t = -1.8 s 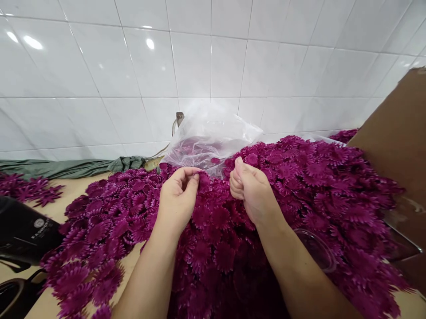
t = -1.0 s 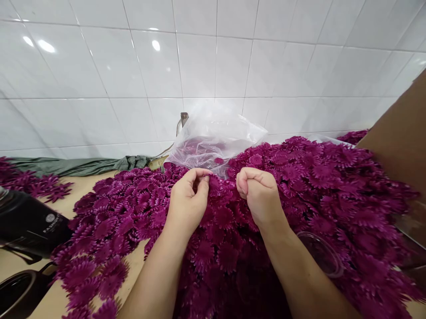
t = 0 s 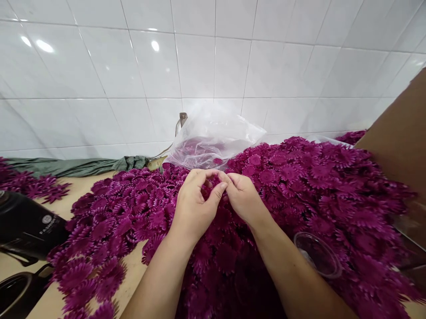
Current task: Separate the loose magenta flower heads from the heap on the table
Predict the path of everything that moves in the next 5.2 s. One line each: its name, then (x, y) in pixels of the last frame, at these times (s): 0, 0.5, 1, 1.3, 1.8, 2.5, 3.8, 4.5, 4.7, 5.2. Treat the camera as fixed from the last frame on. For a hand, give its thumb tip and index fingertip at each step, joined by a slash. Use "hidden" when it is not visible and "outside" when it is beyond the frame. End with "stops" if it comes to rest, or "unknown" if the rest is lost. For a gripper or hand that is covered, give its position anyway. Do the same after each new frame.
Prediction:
magenta flower head: (214, 182) (204, 182) (218, 177) (218, 178) (210, 184) (212, 185) (225, 178) (224, 181) (224, 181) (223, 187)
left hand: (220, 182)/(221, 175) (196, 170)/(192, 172) (210, 179)/(212, 172) (213, 182)/(217, 170) (203, 180)/(207, 183) (189, 171)/(184, 175) (215, 181)/(210, 174) (216, 188)/(220, 186) (216, 183)/(215, 193) (218, 184)/(213, 195)
right hand: (218, 173)/(225, 190) (209, 188)/(212, 194) (215, 182)/(214, 180) (216, 178)/(224, 189) (209, 184)/(212, 198) (216, 182)/(222, 193) (226, 173)/(221, 170) (224, 183)/(218, 170) stops

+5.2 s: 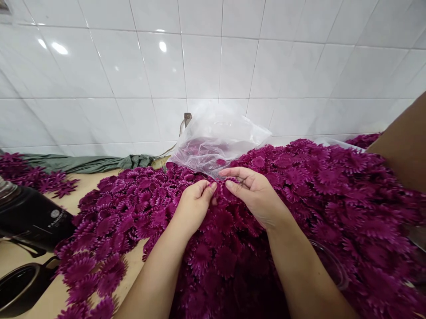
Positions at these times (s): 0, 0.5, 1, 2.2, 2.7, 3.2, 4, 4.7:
magenta flower head: (224, 189) (223, 187) (212, 185) (217, 188) (190, 171) (218, 182) (224, 183) (213, 182)
left hand: (219, 186)/(214, 197) (230, 190)/(229, 180) (212, 178)/(210, 181) (229, 186)/(226, 184) (198, 172)/(191, 171) (218, 181)/(215, 182) (223, 181)/(228, 182) (214, 178)/(210, 180)
right hand: (224, 183)/(219, 175) (227, 172)/(236, 190) (211, 192)/(210, 186) (218, 176)/(234, 191) (217, 187)/(222, 193) (215, 186)/(220, 190) (224, 180)/(225, 184) (213, 187)/(218, 193)

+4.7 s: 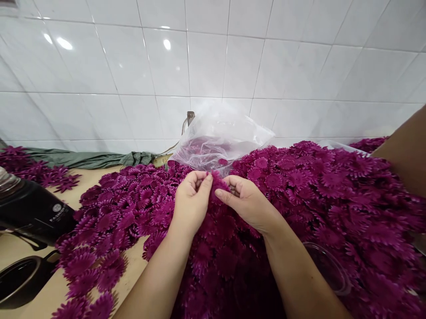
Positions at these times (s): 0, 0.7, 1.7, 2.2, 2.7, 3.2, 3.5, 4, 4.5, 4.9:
magenta flower head: (216, 182) (187, 169) (208, 173) (200, 178) (227, 182) (224, 183) (222, 181) (222, 182) (228, 196) (229, 244)
magenta flower head: hidden (259, 173) (224, 186) (227, 183) hidden hidden hidden hidden hidden hidden
left hand: (217, 178)/(213, 179) (197, 170)/(191, 171) (210, 172)/(202, 177) (199, 170)/(192, 177) (237, 188)/(237, 178) (224, 181)/(219, 188) (226, 179)/(220, 193) (226, 183)/(218, 192) (233, 186)/(220, 205) (234, 238)/(216, 250)
right hand: (216, 187)/(221, 193) (254, 161)/(257, 182) (223, 183)/(228, 193) (231, 169)/(235, 188) (230, 173)/(229, 178) (219, 184)/(218, 174) (227, 182)/(224, 180) (279, 164)/(280, 163) (227, 200)/(227, 194) (267, 177)/(270, 178)

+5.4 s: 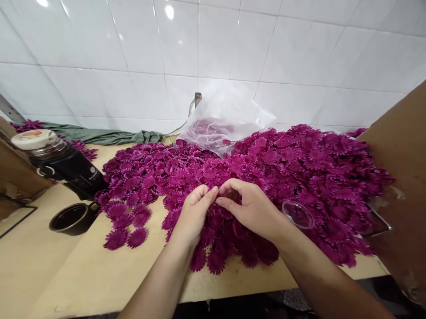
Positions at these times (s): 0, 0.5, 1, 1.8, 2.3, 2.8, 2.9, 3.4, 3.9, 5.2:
magenta flower head: (220, 195) (210, 213) (207, 209) (208, 211) (208, 208) (201, 218) (201, 211) (198, 213) (192, 213) (213, 191)
magenta flower head: hidden hidden hidden hidden hidden (249, 163) (237, 170) (223, 199) (225, 194) hidden
left hand: (223, 189)/(211, 202) (217, 206)/(216, 210) (208, 197)/(202, 217) (213, 206)/(206, 219) (209, 201)/(205, 217) (204, 211)/(201, 222) (206, 211)/(206, 217) (202, 210)/(204, 213) (199, 210)/(201, 212) (207, 191)/(210, 194)
right hand: (217, 200)/(217, 202) (255, 161)/(256, 159) (206, 214)/(207, 203) (244, 160)/(247, 149) (211, 199)/(210, 202) (241, 158)/(241, 161) (232, 165)/(232, 169) (220, 181)/(211, 187) (225, 199)/(215, 179) (215, 176)/(221, 177)

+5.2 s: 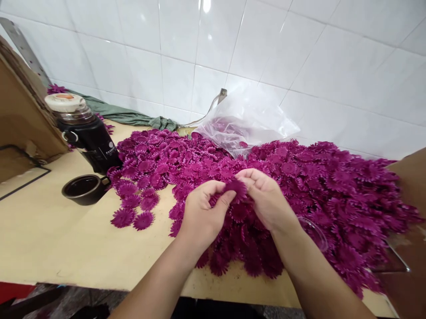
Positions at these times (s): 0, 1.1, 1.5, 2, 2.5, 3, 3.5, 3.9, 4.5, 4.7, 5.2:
magenta flower head: (234, 191) (216, 186) (216, 193) (209, 192) (211, 201) (207, 197) (208, 195) (197, 203) (207, 200) (205, 202) (202, 199)
left hand: (228, 190)/(231, 193) (220, 180)/(210, 195) (221, 189)/(216, 199) (219, 188)/(208, 202) (216, 193)/(205, 210) (211, 189)/(200, 206) (213, 191)/(207, 207) (205, 198)/(200, 208) (211, 194)/(204, 209) (207, 193)/(201, 211) (209, 203)/(200, 212)
right hand: (241, 175)/(243, 178) (214, 191)/(216, 188) (252, 156)/(250, 156) (210, 195)/(208, 192) (249, 160)/(248, 162) (206, 196)/(205, 189) (213, 190)/(211, 195) (258, 157)/(255, 158) (204, 206)/(201, 200) (206, 205)/(206, 203) (234, 177)/(237, 174)

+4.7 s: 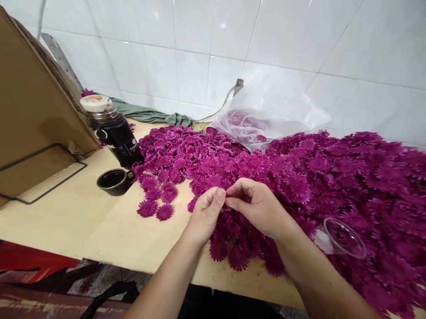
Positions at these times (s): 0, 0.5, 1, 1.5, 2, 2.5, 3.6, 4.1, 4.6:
magenta flower head: (226, 197) (222, 194) (218, 196) (227, 201) (221, 205) (219, 201) (218, 203) (211, 208) (214, 210)
left hand: (228, 188)/(221, 205) (230, 197)/(220, 206) (228, 191)/(228, 187) (217, 183)/(229, 180) (220, 198)/(223, 198) (215, 196)/(212, 196) (218, 212)/(217, 204) (216, 205)/(212, 205) (216, 214)/(212, 207)
right hand: (226, 200)/(226, 198) (256, 172)/(260, 169) (233, 192)/(226, 194) (224, 201)/(224, 202) (222, 198)/(228, 213) (214, 207)/(214, 205) (218, 202)/(235, 219) (211, 208)/(225, 229) (215, 214)/(220, 224)

